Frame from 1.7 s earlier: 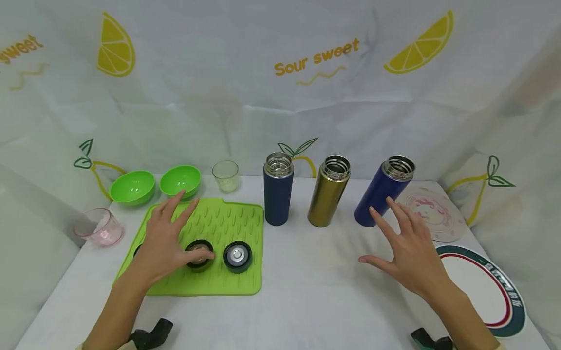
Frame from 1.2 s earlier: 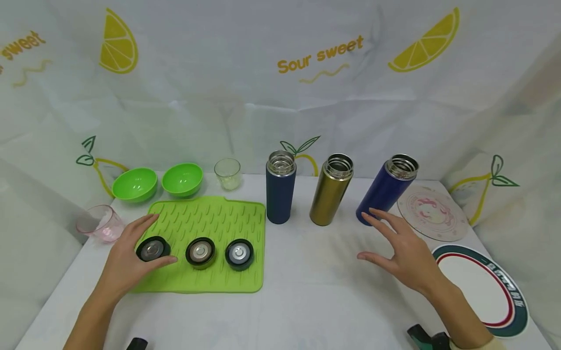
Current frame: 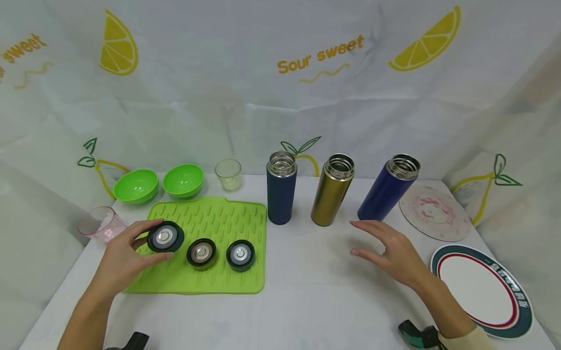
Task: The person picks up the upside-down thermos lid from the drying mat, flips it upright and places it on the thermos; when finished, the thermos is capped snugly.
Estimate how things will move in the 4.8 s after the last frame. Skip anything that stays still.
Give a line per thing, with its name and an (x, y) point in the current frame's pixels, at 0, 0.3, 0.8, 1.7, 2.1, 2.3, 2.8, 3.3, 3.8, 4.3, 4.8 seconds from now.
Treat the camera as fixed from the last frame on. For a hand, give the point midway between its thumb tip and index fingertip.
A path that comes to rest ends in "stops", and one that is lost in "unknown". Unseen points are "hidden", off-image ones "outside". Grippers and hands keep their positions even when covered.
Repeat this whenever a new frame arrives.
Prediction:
navy thermos lid: (165, 237) (205, 228) (264, 226) (295, 221) (296, 221) (296, 222) (298, 221) (303, 218) stops
left hand: (174, 238) (214, 229) (272, 228) (302, 225) (302, 225) (303, 225) (304, 224) (303, 217) stops
right hand: (359, 238) (354, 234) (349, 232) (325, 227) (316, 229) (315, 228) (315, 226) (320, 226) (324, 226) (320, 220) (320, 223)

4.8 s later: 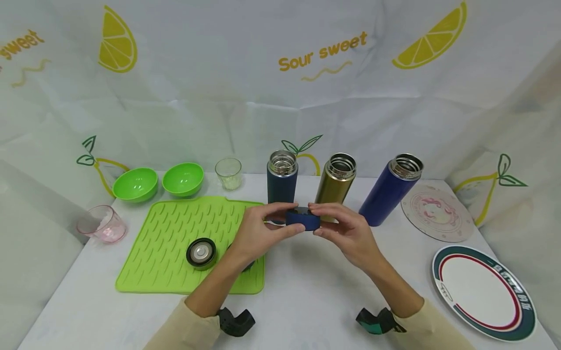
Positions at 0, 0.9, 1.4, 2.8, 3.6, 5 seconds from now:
navy thermos lid: (303, 219) (300, 220) (287, 223) (262, 203) (251, 162) (246, 173)
left hand: (306, 218) (309, 230) (297, 232) (271, 213) (258, 169) (248, 180)
right hand: (321, 224) (318, 230) (316, 202) (290, 193) (284, 199) unknown

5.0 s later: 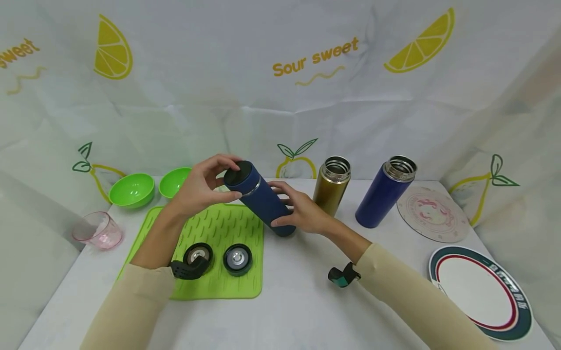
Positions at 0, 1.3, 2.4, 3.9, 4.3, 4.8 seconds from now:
left hand: (244, 183) (251, 179) (253, 178) (257, 178) (258, 180) (260, 189)

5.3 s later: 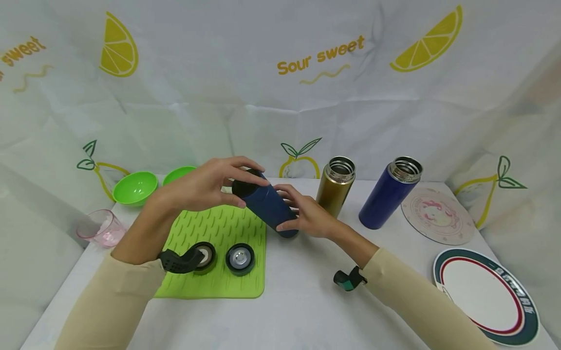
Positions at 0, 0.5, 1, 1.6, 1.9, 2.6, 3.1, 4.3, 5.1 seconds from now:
navy thermos lid: (250, 186) (260, 177) (269, 168) (278, 164) stops
navy thermos bottle: (273, 209) (276, 204) (274, 199) (277, 197) stops
gold thermos lid: (202, 257) (202, 257) (202, 257) (202, 257) (202, 257) (202, 257) (199, 258) (210, 230) (284, 208)
left hand: (262, 197) (258, 175) (224, 191) (194, 216) (191, 232) (199, 253) (204, 258) (218, 231) (289, 208)
right hand: (280, 207) (285, 202) (286, 196) stops

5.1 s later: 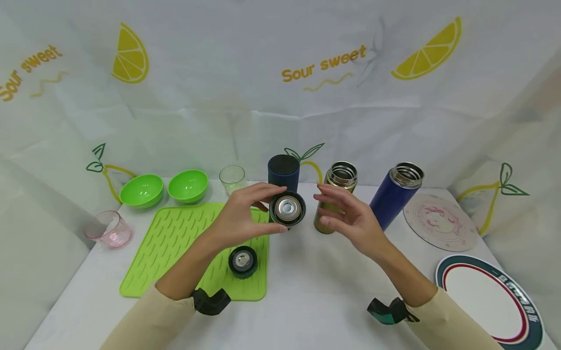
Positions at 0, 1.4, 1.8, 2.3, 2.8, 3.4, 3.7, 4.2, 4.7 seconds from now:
gold thermos lid: (287, 209) (307, 212) (307, 211) (307, 212) (303, 213) (303, 214) (303, 217) (295, 218) (291, 223)
left hand: (292, 211) (308, 209) (307, 212) (307, 214) (305, 216) (310, 224) (312, 228) (305, 230) (299, 234)
right hand: (328, 204) (325, 220) (327, 210) (323, 215) (323, 217) (322, 224) (322, 227) (349, 204) (354, 190)

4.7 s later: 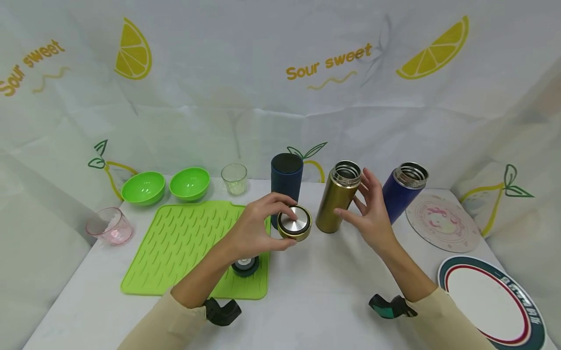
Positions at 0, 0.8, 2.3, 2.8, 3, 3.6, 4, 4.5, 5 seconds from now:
gold thermos lid: (295, 223) (293, 220) (318, 211) (316, 213) stops
gold thermos bottle: (337, 198) (337, 200) (340, 234) stops
left hand: (302, 233) (301, 230) (324, 221) (330, 217) (329, 220) stops
right hand: (358, 190) (346, 199) (344, 230) stops

